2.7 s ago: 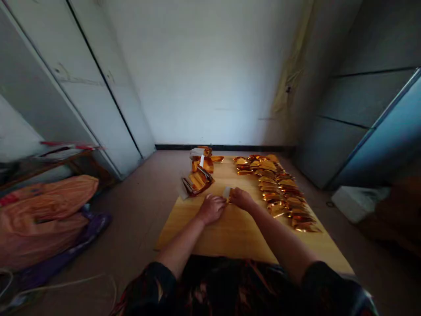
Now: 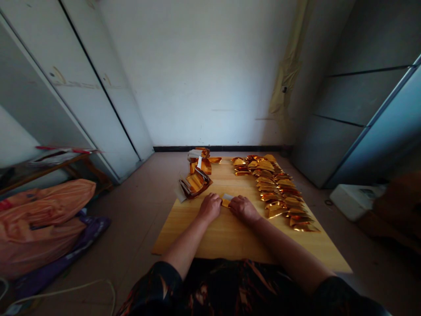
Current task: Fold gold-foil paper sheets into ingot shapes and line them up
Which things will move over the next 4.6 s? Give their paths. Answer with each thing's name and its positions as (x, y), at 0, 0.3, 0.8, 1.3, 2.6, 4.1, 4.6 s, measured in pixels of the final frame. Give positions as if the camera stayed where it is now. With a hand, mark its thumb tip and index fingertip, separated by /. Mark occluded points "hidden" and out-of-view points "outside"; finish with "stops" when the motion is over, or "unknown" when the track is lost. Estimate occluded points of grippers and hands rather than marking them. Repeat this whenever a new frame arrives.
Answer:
left hand: (220, 202)/(221, 205) (223, 204)/(223, 206) (222, 204)/(223, 208) (221, 203)/(224, 205) (221, 208)/(224, 207) (222, 204)/(223, 193) (217, 202)/(217, 189)
right hand: (231, 207)/(231, 209) (231, 206)/(232, 208) (234, 204)/(233, 205) (234, 206)/(231, 202) (242, 203)/(233, 200) (238, 205)/(234, 205) (239, 203)/(236, 203)

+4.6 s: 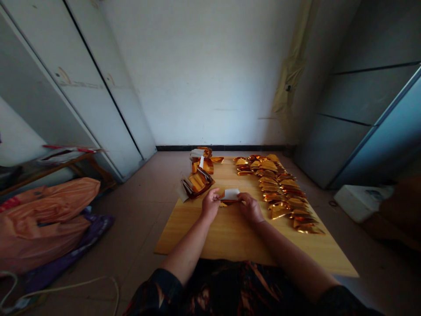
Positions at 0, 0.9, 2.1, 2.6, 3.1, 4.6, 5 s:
gold-foil paper sheet with white back: (230, 197) (228, 198) (226, 200) (230, 205) (228, 201) (233, 202) (232, 203)
left hand: (219, 202)/(219, 189) (223, 196)/(222, 190) (213, 191)/(212, 184) (221, 218)/(229, 210) (230, 214)/(230, 217) (227, 203)/(225, 189) (227, 204)/(228, 198)
right hand: (241, 203)/(238, 203) (237, 204)/(235, 206) (244, 208)/(237, 207) (238, 194)/(234, 196) (235, 210)/(229, 205) (239, 200)/(239, 192) (239, 200)/(238, 195)

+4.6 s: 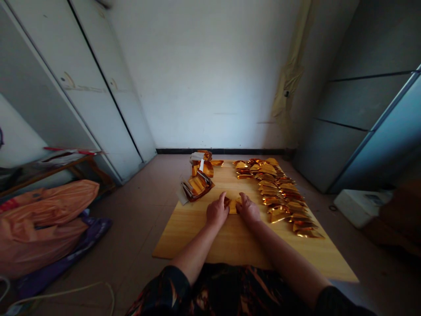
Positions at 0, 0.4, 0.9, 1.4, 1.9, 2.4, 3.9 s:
left hand: (227, 207)/(225, 192) (226, 207)/(227, 201) (228, 207)/(227, 205) (228, 213)/(228, 206) (223, 202)/(225, 202) (225, 210)/(227, 212) (221, 211)/(221, 199)
right hand: (238, 204)/(238, 195) (238, 204)/(238, 199) (239, 204)/(237, 202) (239, 212)/(237, 210) (240, 203)/(239, 204) (242, 211)/(239, 213) (235, 213)/(235, 215)

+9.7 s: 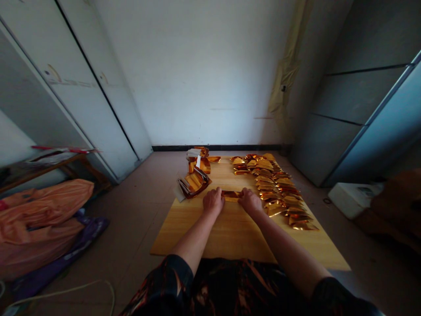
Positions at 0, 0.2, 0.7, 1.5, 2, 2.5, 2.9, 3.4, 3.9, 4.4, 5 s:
left hand: (222, 197)/(220, 194) (223, 197)/(224, 197) (224, 198)/(225, 197) (222, 200)/(225, 200) (225, 202)/(225, 205) (224, 202)/(222, 196) (224, 203)/(221, 193) (224, 204)/(221, 195) (224, 203)/(221, 196) (224, 204)/(222, 197) (223, 204)/(222, 202)
right hand: (242, 199)/(241, 196) (239, 197)/(237, 198) (232, 201)/(237, 197) (240, 202)/(239, 196) (242, 200)/(240, 195) (241, 199)/(238, 191) (237, 197)/(234, 194) (235, 199)/(232, 196) (232, 198)/(232, 198) (238, 203)/(235, 201) (236, 203)/(236, 200)

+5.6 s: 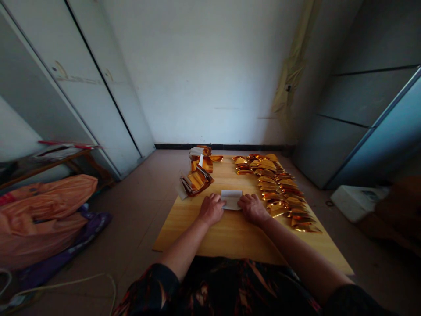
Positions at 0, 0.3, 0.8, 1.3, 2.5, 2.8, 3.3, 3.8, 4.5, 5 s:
left hand: (221, 208)/(227, 205) (227, 208)/(227, 206) (229, 212)/(227, 208) (230, 212)/(228, 209) (230, 212)/(229, 209) (230, 212)/(229, 210) (227, 207)/(227, 210) (225, 202)/(225, 206) (229, 207)/(225, 211) (225, 206)/(226, 210)
right hand: (241, 207)/(240, 208) (244, 208)/(240, 208) (245, 209)/(238, 207) (240, 210)/(235, 209) (240, 206)/(239, 208) (240, 204)/(240, 207) (240, 204)/(239, 206) (239, 200)/(242, 202) (240, 206)/(242, 205) (240, 201)/(240, 199)

